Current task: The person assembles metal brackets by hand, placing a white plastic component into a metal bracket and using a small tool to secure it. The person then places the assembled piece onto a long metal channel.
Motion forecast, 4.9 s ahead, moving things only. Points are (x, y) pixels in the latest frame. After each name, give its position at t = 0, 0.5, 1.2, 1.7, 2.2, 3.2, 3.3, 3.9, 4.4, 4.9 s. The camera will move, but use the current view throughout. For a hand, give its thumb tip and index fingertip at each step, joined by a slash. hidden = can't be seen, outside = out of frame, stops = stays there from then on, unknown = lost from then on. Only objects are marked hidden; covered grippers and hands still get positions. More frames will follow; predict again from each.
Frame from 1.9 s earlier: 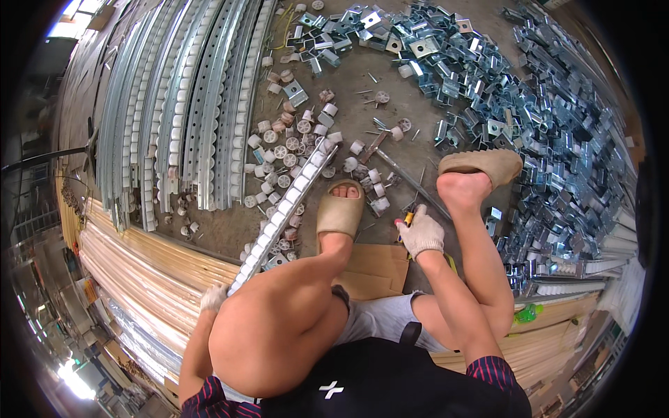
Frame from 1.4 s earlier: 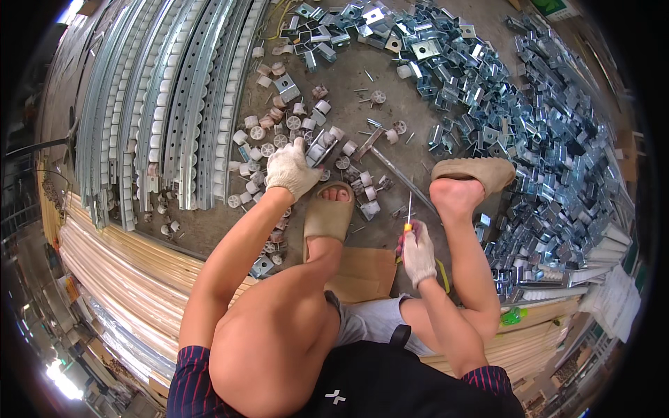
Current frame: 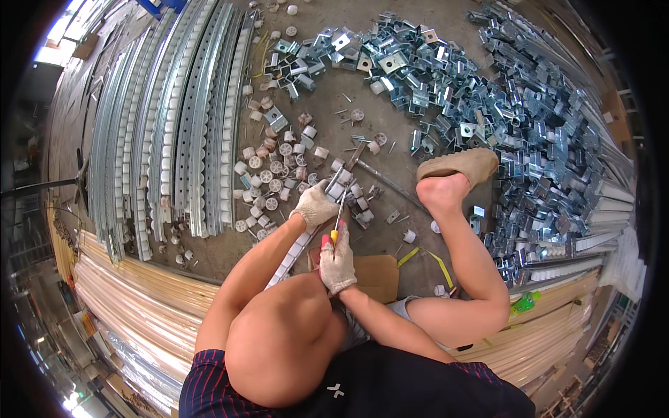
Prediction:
yellow-handled screwdriver: (337, 228) (381, 230) (341, 226) (348, 234) (373, 217) (373, 222) (371, 220) (352, 216) (348, 213) (357, 217)
right hand: (322, 235)/(335, 222) (385, 225)/(374, 219) (329, 238)/(347, 213) (346, 224)/(353, 207) (361, 207)/(361, 208) (366, 227)/(362, 223) (364, 223)/(361, 220) (347, 218)/(350, 208) (344, 222)/(348, 203) (354, 223)/(349, 206)

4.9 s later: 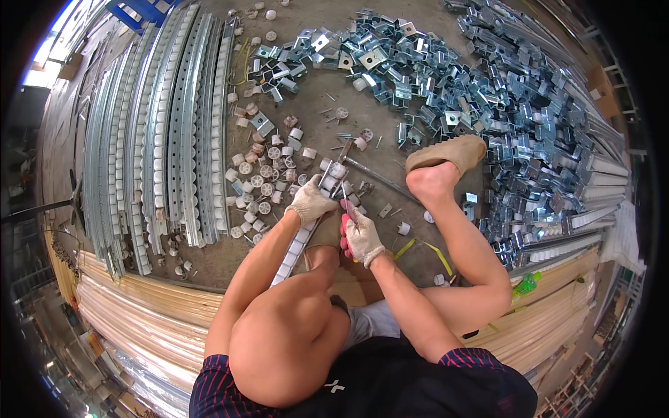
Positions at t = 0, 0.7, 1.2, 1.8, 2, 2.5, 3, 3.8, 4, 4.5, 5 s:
long metal channel with white rollers: (296, 247) (298, 253) (298, 255) (302, 257) (300, 261) (303, 266) (292, 257) (301, 264) (303, 267) (299, 266) (294, 261)
yellow-handled screwdriver: (348, 214) (374, 215) (368, 223) (357, 179) (398, 151) (365, 230) (353, 218) (371, 217) (360, 213) (349, 221) (342, 226)
right hand: (345, 220)/(339, 204) (380, 226)/(376, 212) (364, 216)/(360, 211) (350, 182)/(347, 177) (386, 145)/(384, 154) (371, 237)/(362, 228) (358, 225)/(356, 215) (377, 232)/(375, 220) (368, 221)/(373, 223) (340, 241)/(344, 245) (342, 232)/(340, 222)

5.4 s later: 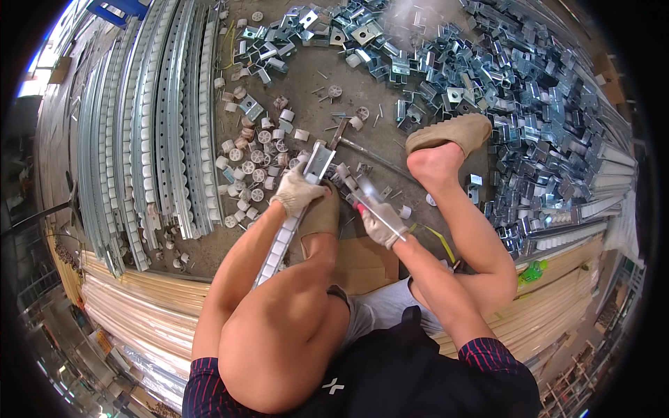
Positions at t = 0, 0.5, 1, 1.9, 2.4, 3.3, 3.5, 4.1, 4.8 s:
long metal channel with white rollers: (284, 235) (289, 233) (295, 217) (269, 239) (274, 228) stops
yellow-handled screwdriver: (365, 207) (389, 187) (390, 183) (383, 191) stops
white plastic roller: (431, 200) (431, 200) (431, 200) (431, 200) (431, 200) (431, 200) (429, 193) (351, 198) (344, 188)
left hand: (326, 186)/(314, 162) (328, 182)/(312, 161) (327, 165)/(308, 163) (301, 193)/(283, 190) (239, 253)/(223, 252) (266, 168)/(264, 154) (330, 177)/(329, 159) (354, 215)/(355, 194) (346, 202)/(343, 183)
right hand: (365, 199)/(360, 193) (387, 197)/(382, 189) (392, 201)/(400, 179) (389, 193)/(401, 166) (424, 183)/(425, 162) (410, 222)/(427, 206) (421, 201)/(437, 196) (393, 193)/(394, 183) (368, 204)/(366, 193)

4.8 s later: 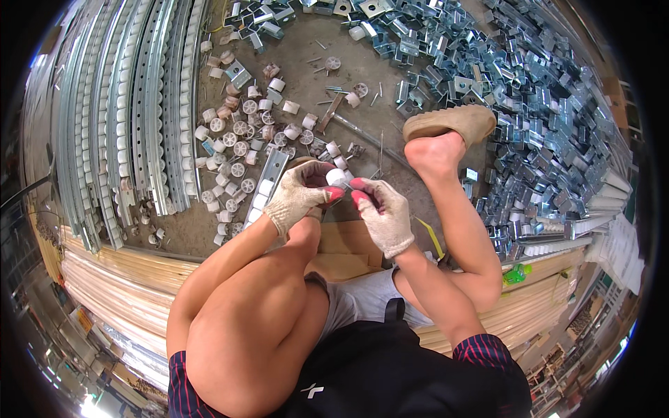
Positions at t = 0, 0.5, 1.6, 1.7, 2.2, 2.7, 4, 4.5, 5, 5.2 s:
long metal channel with white rollers: (256, 212) (256, 212) (256, 212) (256, 212) (256, 212) (256, 212) (265, 186) (271, 172) (274, 171) (271, 177)
yellow-handled screwdriver: (380, 167) (380, 167) (380, 167) (380, 167) (380, 167) (380, 167) (380, 167) (380, 167) (381, 189) (377, 195)
white plastic roller: (337, 179) (335, 174) (325, 165) (317, 165) (319, 182) (295, 203) (269, 175) (266, 176) (268, 172) (271, 172)
left hand: (335, 192)/(334, 171) (334, 188)/(330, 172) (331, 179)/(321, 158) (325, 178)/(318, 153) (318, 192)/(314, 159) (296, 207)/(288, 187) (277, 183)/(266, 172) (278, 180)/(270, 162) (281, 176)/(270, 160) (280, 179)/(264, 167)
right hand: (359, 196)/(358, 184) (353, 190)/(353, 179) (348, 173)/(344, 162) (348, 172)/(346, 157) (337, 189)/(319, 170) (311, 201)/(297, 191) (289, 167)/(275, 162) (342, 151)/(339, 134) (385, 199)/(393, 178) (380, 211)/(375, 196)

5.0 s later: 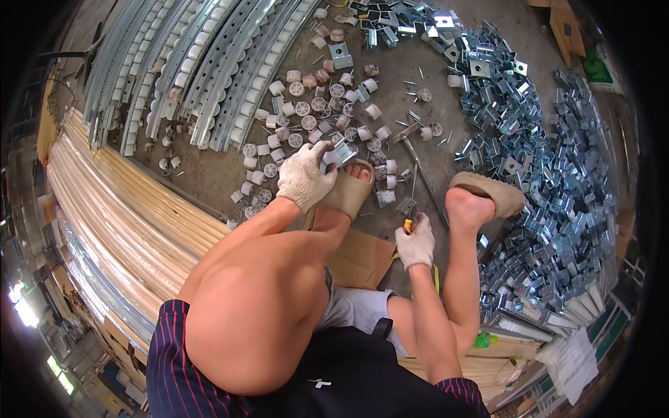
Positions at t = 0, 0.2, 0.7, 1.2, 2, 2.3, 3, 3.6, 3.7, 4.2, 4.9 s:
long metal channel with white rollers: (334, 159) (327, 163) (345, 161) (342, 160) (293, 215) (294, 213) (293, 210) (305, 212) (313, 210) (314, 225) (296, 219)
yellow-handled screwdriver: (409, 219) (412, 223) (395, 199) (382, 185) (377, 174) (417, 179) (396, 177) (407, 149) (396, 142) (400, 164) (413, 195)
white plastic roller: (330, 158) (331, 159) (346, 155) (345, 155) (342, 153) hidden hidden hidden hidden hidden (349, 171)
left hand: (336, 166)/(332, 147) (331, 169)/(320, 150) (348, 169)/(334, 155) (347, 169)/(334, 152) (345, 157)/(331, 151) (346, 157)/(335, 153) (371, 127)/(352, 151) (384, 143)/(360, 164) (386, 149)/(360, 162) (385, 167)/(362, 173) (360, 188)/(347, 165)
right hand: (407, 229)/(421, 214) (406, 238)/(407, 223) (399, 221)/(398, 199) (389, 199)/(391, 193) (387, 189)/(390, 189) (421, 189)/(417, 183) (405, 183)/(411, 181) (406, 154)/(400, 156) (393, 148)/(383, 153) (394, 164)/(382, 164) (415, 206)/(413, 180)

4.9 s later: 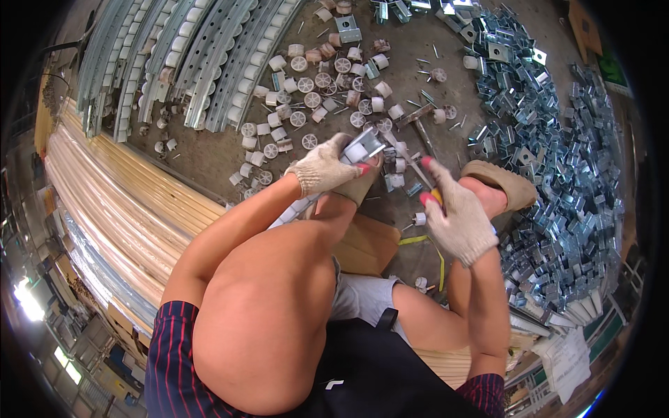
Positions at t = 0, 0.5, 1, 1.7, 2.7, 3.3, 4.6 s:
yellow-handled screwdriver: (429, 186) (399, 178) (392, 172) (399, 171) (380, 186) (400, 157) (401, 154)
left hand: (368, 171)/(354, 145) (374, 171)/(346, 151) (366, 165)/(347, 142) (370, 162)/(350, 145) (366, 165)/(353, 137) (363, 169)/(348, 137) (363, 179)/(363, 133)
right hand: (427, 195)/(426, 166) (414, 197)/(411, 188) (407, 187)/(400, 180) (408, 182)/(408, 196) (381, 214)/(382, 216) (423, 165)/(415, 167) (410, 155)/(413, 153)

